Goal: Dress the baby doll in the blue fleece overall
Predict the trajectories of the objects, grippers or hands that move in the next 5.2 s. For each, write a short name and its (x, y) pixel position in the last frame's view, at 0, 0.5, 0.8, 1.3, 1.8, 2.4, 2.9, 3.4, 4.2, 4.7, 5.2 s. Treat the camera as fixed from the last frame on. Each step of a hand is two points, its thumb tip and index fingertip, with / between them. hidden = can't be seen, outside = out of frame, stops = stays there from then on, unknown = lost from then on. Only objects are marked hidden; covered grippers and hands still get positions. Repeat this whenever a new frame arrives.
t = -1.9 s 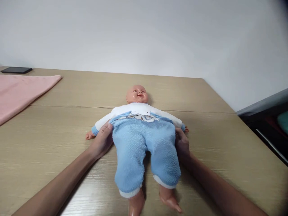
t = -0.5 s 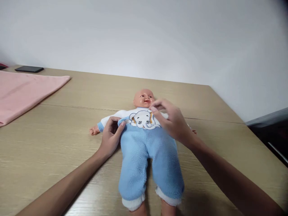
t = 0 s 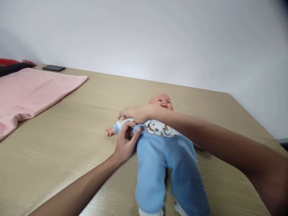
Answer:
blue fleece overall: (165, 157) (166, 158) (167, 160) (167, 162) (166, 160) (164, 156) (173, 156) (171, 154) (168, 153) (163, 152) (168, 152)
left hand: (142, 128)/(138, 130) (146, 141)/(146, 141) (139, 143)/(139, 141) (130, 133)/(130, 134) (136, 117)/(134, 119) (142, 116)/(138, 117) (151, 118)/(149, 117) (141, 133)/(140, 122) (157, 118)/(155, 115) (183, 129)/(182, 125) (197, 137)/(199, 139)
right hand: (132, 124)/(120, 122) (137, 118)/(129, 115) (152, 118)/(140, 115) (148, 122)/(138, 121) (142, 123)/(142, 123) (151, 115)/(153, 119) (149, 118)/(154, 118) (158, 115)/(153, 112) (201, 125)/(204, 131) (204, 147)/(202, 134) (195, 136)/(204, 130)

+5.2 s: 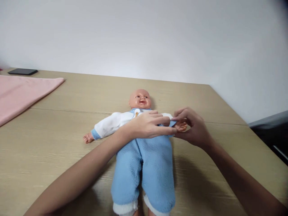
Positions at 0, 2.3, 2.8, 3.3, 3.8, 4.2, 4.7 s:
baby doll in a white top: (141, 125) (139, 129) (141, 130) stops
blue fleece overall: (142, 150) (141, 155) (142, 156) (142, 156) (145, 156) stops
left hand: (168, 131)/(172, 132) (153, 115)/(157, 112) (152, 118)/(154, 116) (119, 138)/(120, 134) (117, 132)/(117, 135) (118, 132)/(117, 137) (123, 133)/(121, 135)
right hand: (168, 130)/(176, 123) (157, 117)/(152, 115) (173, 134)/(167, 124) (161, 143)/(161, 142) (164, 136)/(167, 133) (164, 133)/(165, 130) (162, 133)/(161, 133)

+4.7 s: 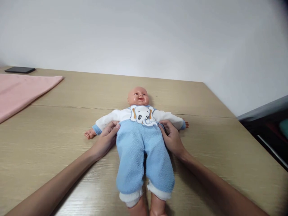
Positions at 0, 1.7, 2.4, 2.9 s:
blue fleece overall: (144, 143) (141, 145) (133, 148) (140, 148)
left hand: (122, 124)/(120, 127) outside/(133, 190) (158, 116)/(153, 115) (127, 90)/(132, 93)
right hand: (158, 125)/(158, 125) (174, 129)/(170, 126) (170, 127)/(167, 124) (164, 132)/(163, 129)

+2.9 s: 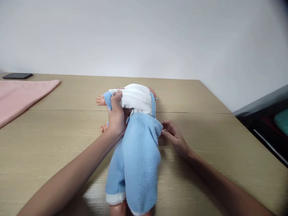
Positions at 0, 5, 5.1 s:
baby doll in a white top: (139, 118) (121, 115) (121, 115)
blue fleece overall: (137, 147) (111, 141) (112, 141)
left hand: (120, 90)/(126, 93) (102, 107)/(103, 103) (101, 106)/(102, 101)
right hand: (160, 130)/(159, 127) (140, 131)/(141, 129) (141, 130)/(142, 128)

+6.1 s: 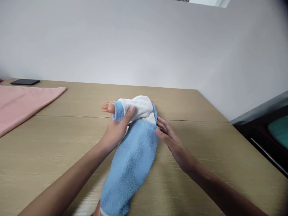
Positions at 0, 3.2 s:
baby doll in a white top: (140, 122) (150, 135)
blue fleece overall: (134, 152) (154, 158)
left hand: (134, 106)/(130, 102) (137, 137)/(131, 129)
right hand: (156, 129)/(154, 118) (167, 139)/(166, 125)

